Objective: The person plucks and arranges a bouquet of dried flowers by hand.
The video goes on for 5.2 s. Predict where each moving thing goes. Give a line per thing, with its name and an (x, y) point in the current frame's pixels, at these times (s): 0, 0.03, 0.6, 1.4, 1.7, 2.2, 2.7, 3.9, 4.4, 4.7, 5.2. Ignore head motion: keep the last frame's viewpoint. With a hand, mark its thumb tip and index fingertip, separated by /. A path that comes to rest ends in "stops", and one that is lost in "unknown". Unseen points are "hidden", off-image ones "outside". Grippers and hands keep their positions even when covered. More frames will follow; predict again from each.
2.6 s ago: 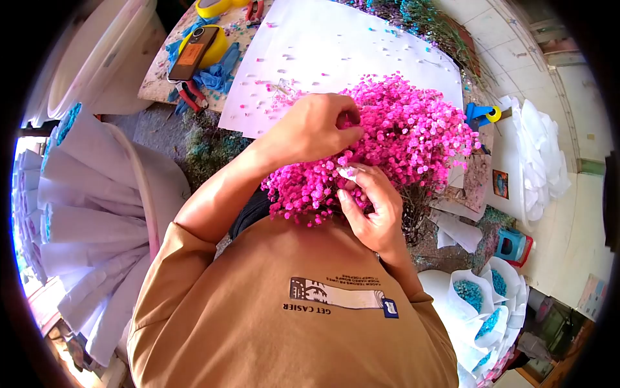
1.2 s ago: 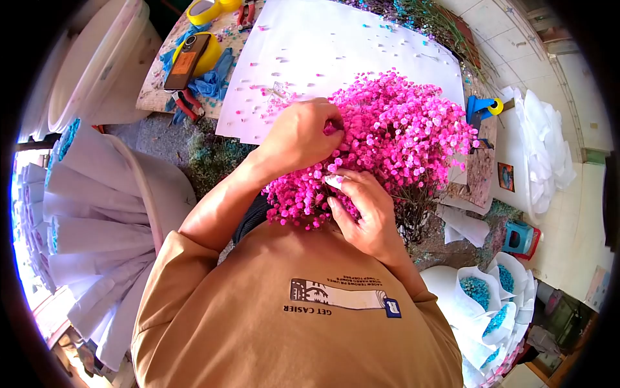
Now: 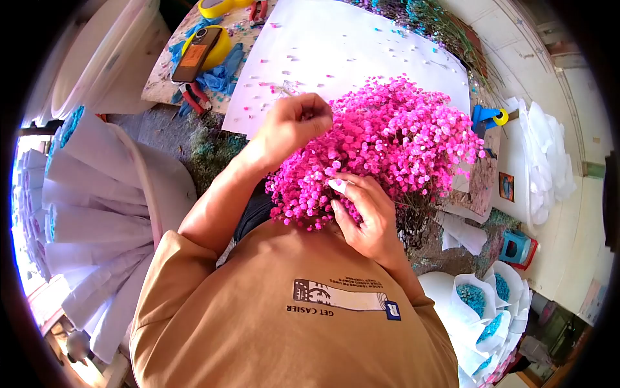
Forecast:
left hand: (331, 127)/(331, 127) (326, 119)/(328, 122) (339, 125)/(337, 117) (358, 105)/(359, 102) (350, 92)/(350, 94) (359, 121)/(361, 109) (368, 108)/(370, 104) (351, 119)/(353, 117) (361, 114)/(366, 115) (355, 127)/(358, 121) (323, 84)/(320, 101)

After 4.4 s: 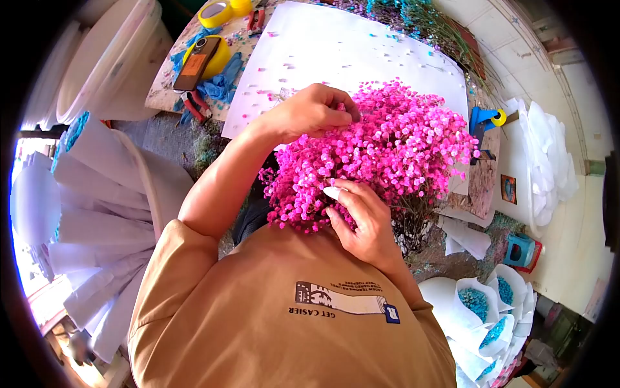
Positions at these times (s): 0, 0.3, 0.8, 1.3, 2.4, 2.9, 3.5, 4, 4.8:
pink dried flower bouquet: (374, 151) (368, 152) (363, 153) (346, 156) (343, 161) (350, 159) (367, 162) (417, 204) (405, 213)
left hand: (352, 118)/(358, 119) (347, 131)/(351, 126) (313, 90)/(311, 107) (306, 136)/(305, 130) (258, 129)/(262, 142) (268, 187)/(269, 180) (295, 216)/(300, 189) (360, 236)/(384, 189) (393, 207)/(406, 204)
right hand: (333, 209)/(330, 190) (331, 210)/(330, 191) (332, 210)/(331, 188) (333, 206)/(332, 185) (344, 198)/(343, 178) (344, 200)/(343, 179) (433, 147)/(441, 123) (433, 244)/(452, 217) (420, 236)/(429, 221)

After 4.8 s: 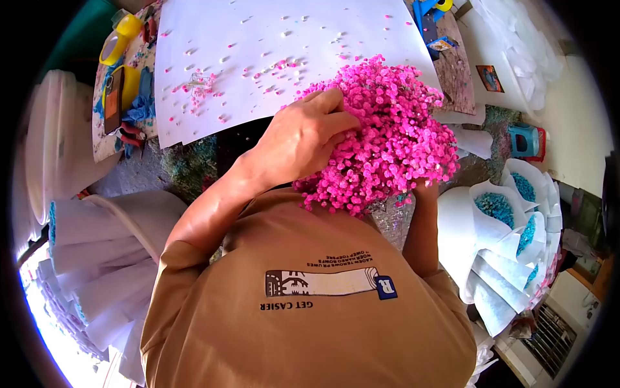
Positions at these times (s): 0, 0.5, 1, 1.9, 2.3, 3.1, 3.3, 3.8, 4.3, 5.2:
pink dried flower bouquet: (376, 136) (372, 136) (373, 137) (370, 136) (364, 135) (367, 132) stops
left hand: (340, 136)/(354, 126) (341, 117)/(346, 110) (386, 102)/(397, 93) (390, 95)/(388, 90) (407, 127)/(415, 125) (414, 150)/(418, 141) (419, 135)/(416, 131) (413, 143)/(415, 138) (419, 149)/(417, 138) (416, 160)/(414, 164)
right hand: (404, 155)/(408, 135) (401, 159)/(405, 138) (398, 160)/(402, 139) (391, 162)/(397, 139) (395, 158)/(394, 137) (396, 152)/(395, 132) (393, 152)/(395, 129) (391, 150)/(395, 123) (387, 152)/(394, 121) (388, 148)/(396, 116)

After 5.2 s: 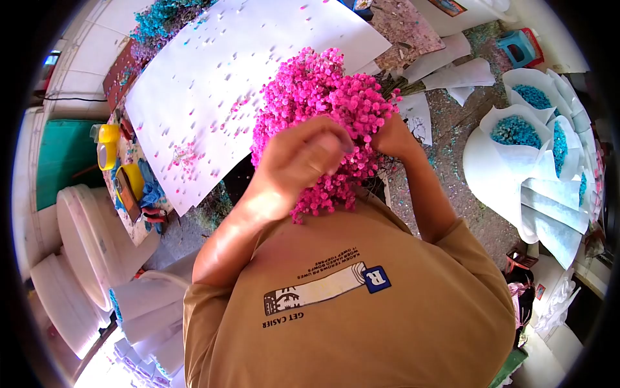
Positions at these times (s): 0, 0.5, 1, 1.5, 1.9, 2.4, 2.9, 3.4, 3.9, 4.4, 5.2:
left hand: (343, 144)/(349, 147) (350, 174)/(352, 166) (354, 181)/(360, 175) (344, 156)/(344, 146) (348, 157)/(346, 148) (370, 156)/(363, 143) (320, 169)/(328, 167) (332, 134)/(333, 121) (333, 142)/(338, 148) (337, 124)/(332, 121) (320, 113)/(321, 120)
right hand: (355, 132)/(344, 100) (349, 137)/(357, 84) (349, 133)/(350, 92) (347, 136)/(354, 83) (346, 136)/(354, 82) (345, 136)/(346, 87) (352, 137)/(348, 101) (350, 136)/(346, 111) (351, 135)/(345, 103) (355, 154)/(349, 112) (352, 156)/(340, 126)

